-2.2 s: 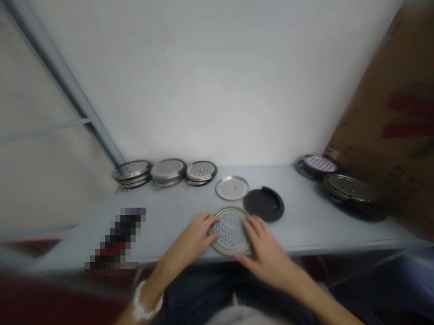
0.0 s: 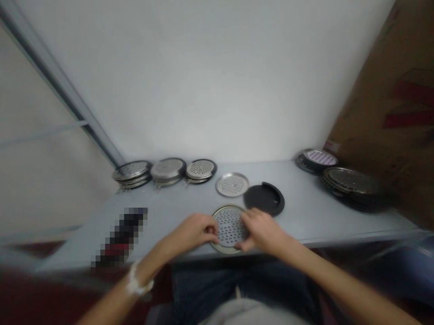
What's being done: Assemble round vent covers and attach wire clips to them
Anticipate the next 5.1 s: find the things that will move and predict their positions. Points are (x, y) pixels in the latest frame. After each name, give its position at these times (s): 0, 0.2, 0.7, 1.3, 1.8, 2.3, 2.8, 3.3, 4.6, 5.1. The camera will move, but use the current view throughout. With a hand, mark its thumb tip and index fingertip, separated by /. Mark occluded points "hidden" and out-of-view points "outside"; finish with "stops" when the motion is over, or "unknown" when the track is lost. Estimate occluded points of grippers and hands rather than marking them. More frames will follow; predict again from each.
silver perforated vent cover: (232, 184) (232, 184) (232, 184) (232, 184) (232, 184) (232, 184) (232, 184) (232, 184) (229, 177) (228, 214)
round black plastic base: (264, 200) (264, 200) (264, 200) (264, 200) (264, 200) (264, 201) (272, 200) (272, 207) stops
left hand: (221, 240)/(216, 241) (220, 239)/(215, 238) (220, 240)/(214, 238) (222, 243)/(216, 239) (221, 261)/(225, 221) (217, 252)/(218, 218) (210, 203)/(218, 197) (204, 205)/(207, 199) (222, 184)/(223, 185) (216, 197)/(215, 208)
right hand: (238, 248)/(244, 227) (238, 247)/(244, 227) (238, 246)/(246, 227) (238, 250)/(240, 220) (240, 258)/(237, 217) (267, 219)/(267, 213) (285, 215)/(283, 213) (290, 217)/(287, 213) (293, 212)/(293, 206) (239, 235)/(239, 199)

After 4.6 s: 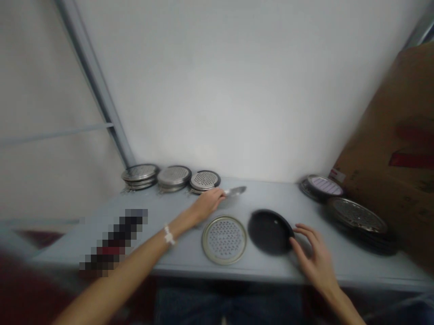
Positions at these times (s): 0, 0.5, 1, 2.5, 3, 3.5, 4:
silver perforated vent cover: (232, 192) (226, 231) (224, 238) (224, 243) (225, 242) (234, 247) (239, 243)
round black plastic base: (271, 232) (272, 233) (272, 233) (272, 233) (271, 231) (256, 242) (244, 241)
left hand: (224, 199)/(225, 200) (217, 211)/(213, 223) (209, 221)/(215, 221) (209, 229)/(219, 221) (218, 280)/(221, 228) (231, 288)/(232, 236) (246, 292)/(242, 228)
right hand: (293, 240)/(293, 233) (234, 256)/(239, 217) (227, 269)/(230, 235) (230, 276)/(225, 248) (283, 223)/(288, 211) (268, 229)/(267, 226) (257, 234)/(256, 234)

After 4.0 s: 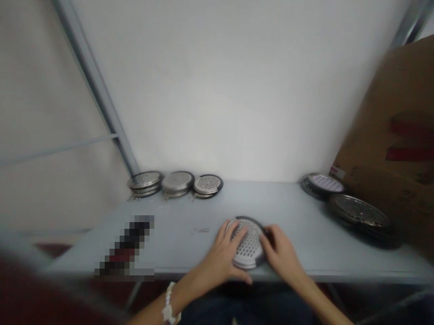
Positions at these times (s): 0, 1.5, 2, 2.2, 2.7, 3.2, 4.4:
gold-rimmed perforated metal disc: hidden (250, 251) (242, 245) (243, 239) hidden hidden hidden
round black plastic base: (250, 241) (252, 246) (243, 242) (244, 235) (244, 223) stops
small wire clip: (201, 232) (205, 228) (207, 229) (208, 229) (234, 235) stops
left hand: (254, 290)/(247, 229) (203, 230)/(208, 230) (201, 234)/(201, 237) (206, 228)/(207, 233) (230, 230)/(235, 229) (235, 233)/(238, 236) (234, 224)/(232, 224)
right hand: (262, 234)/(261, 234) (244, 216)/(249, 229) (236, 267)/(237, 232) (247, 259)/(242, 238) (238, 245)/(238, 232) (235, 233)/(233, 240) (240, 232)/(248, 234)

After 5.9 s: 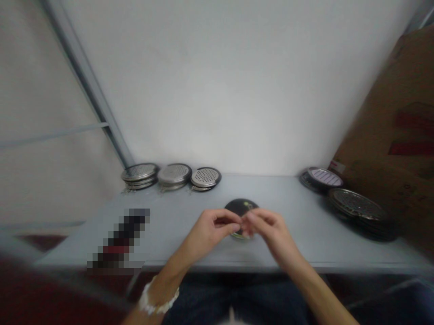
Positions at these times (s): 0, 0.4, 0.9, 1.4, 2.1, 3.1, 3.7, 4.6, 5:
left hand: (241, 228)/(243, 226) (244, 230)/(246, 233) (246, 225)/(250, 233) (241, 222)/(249, 228) (239, 225)/(247, 238) (244, 226)/(248, 227) (247, 237)/(251, 235) (243, 236)/(248, 237) (233, 224)/(239, 226)
right hand: (247, 213)/(243, 224) (250, 212)/(245, 222) (246, 219)/(246, 235) (249, 222)/(241, 223) (252, 225)/(241, 224) (256, 226)/(246, 223) (254, 229)/(244, 226) (252, 229)/(242, 228) (246, 225)/(237, 225)

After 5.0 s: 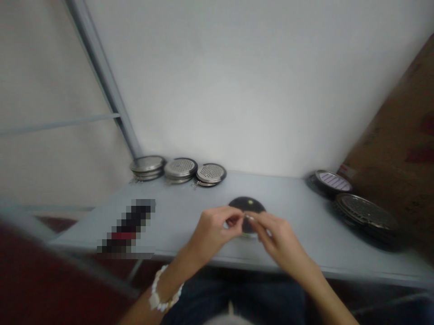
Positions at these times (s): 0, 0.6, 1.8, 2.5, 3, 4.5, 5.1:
small wire clip: (246, 217) (247, 222) (253, 224) (253, 221) (253, 221) (245, 227) (243, 228)
left hand: (239, 221)/(244, 223) (241, 225)/(243, 228) (247, 229)/(248, 231) (249, 226)/(249, 230) (249, 225)/(251, 230) (237, 224)/(243, 229) (235, 223)/(239, 231)
right hand: (252, 222)/(243, 222) (248, 223)/(252, 233) (251, 223)/(257, 233) (253, 221)/(258, 231) (254, 219)/(260, 229) (250, 229)/(244, 232) (249, 232)/(243, 237)

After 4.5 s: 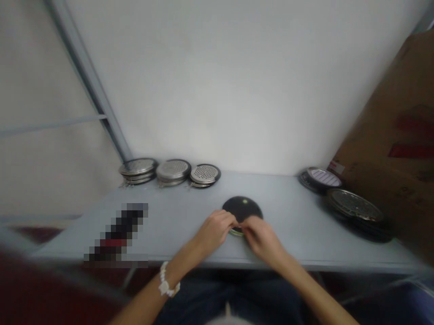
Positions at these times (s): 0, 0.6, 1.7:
left hand: (232, 224)/(237, 229) (229, 224)/(234, 231) (242, 235)/(245, 221)

